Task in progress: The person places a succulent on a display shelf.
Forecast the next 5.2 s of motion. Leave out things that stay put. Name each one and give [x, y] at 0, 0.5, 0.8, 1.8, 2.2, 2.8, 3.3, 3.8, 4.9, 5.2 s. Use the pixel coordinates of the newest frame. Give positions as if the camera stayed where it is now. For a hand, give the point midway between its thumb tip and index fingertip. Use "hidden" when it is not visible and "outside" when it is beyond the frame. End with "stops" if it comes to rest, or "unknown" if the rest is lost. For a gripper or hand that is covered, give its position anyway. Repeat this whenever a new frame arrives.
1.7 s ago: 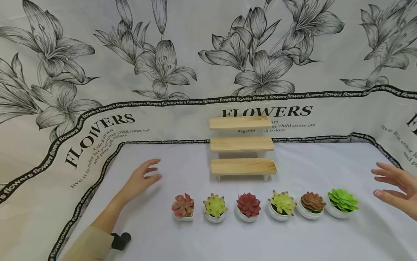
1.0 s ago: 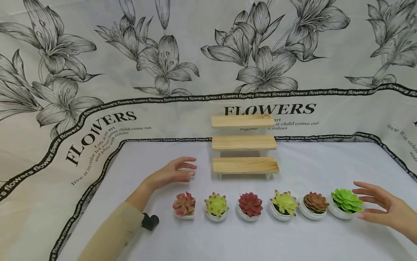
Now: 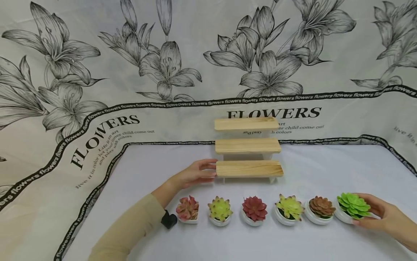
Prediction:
bright green succulent in white pot: [352, 207] [353, 207] [362, 200] [353, 159] [327, 141] [292, 116] [259, 113] [240, 117] [233, 115] [232, 116]
right hand: [354, 204] [355, 205] [365, 196] [353, 157] [332, 143] [297, 118] [264, 115] [246, 118] [241, 114] [250, 114]

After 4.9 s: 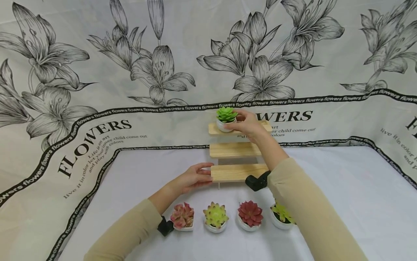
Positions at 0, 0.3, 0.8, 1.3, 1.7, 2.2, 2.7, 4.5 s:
right hand: [235, 118] [244, 118] [268, 123] [296, 135] [320, 153] [337, 170] [337, 190] [316, 208]

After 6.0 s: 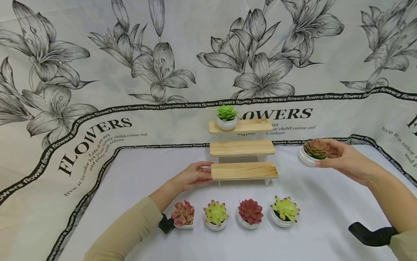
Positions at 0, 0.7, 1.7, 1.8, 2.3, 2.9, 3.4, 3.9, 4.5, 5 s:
brown succulent in white pot: [314, 152] [295, 130] [264, 118] [262, 118] [257, 117] stops
right hand: [319, 153] [300, 129] [269, 116] [267, 116] [265, 115] [271, 113] [284, 121] [290, 139] [303, 171] [303, 192]

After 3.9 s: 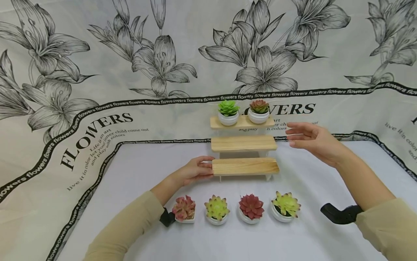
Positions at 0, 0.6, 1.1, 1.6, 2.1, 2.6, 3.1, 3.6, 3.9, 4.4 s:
yellow-green succulent in wide white pot: [285, 206] [285, 206] [285, 206] [285, 206] [285, 206] [285, 206] [285, 206] [287, 202] [287, 194] [281, 170]
right hand: [293, 134] [307, 166] [307, 188] [305, 199] [297, 204] [292, 206] [289, 206] [291, 202] [293, 193] [288, 169]

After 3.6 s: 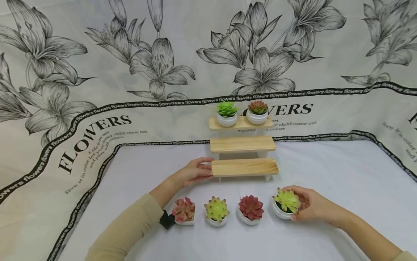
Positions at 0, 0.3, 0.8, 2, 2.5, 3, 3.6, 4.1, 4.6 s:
yellow-green succulent in wide white pot: [286, 203] [286, 195] [280, 171] [237, 138] [232, 138] stops
right hand: [291, 202] [292, 194] [287, 170] [244, 139] [239, 138] [243, 138] [260, 145] [270, 177] [263, 203]

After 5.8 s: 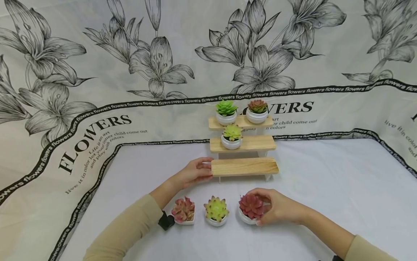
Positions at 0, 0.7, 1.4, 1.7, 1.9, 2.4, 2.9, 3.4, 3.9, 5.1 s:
dark red succulent in white pot: [251, 208] [265, 163] [260, 135] stops
round yellow-green succulent in small white pot: [216, 210] [216, 210] [216, 210] [216, 210] [216, 210] [216, 210] [216, 210] [216, 210] [216, 210] [221, 199]
right hand: [256, 209] [271, 162] [265, 135] [265, 134] [266, 133] [274, 134] [270, 153] [243, 188] [226, 207] [226, 198]

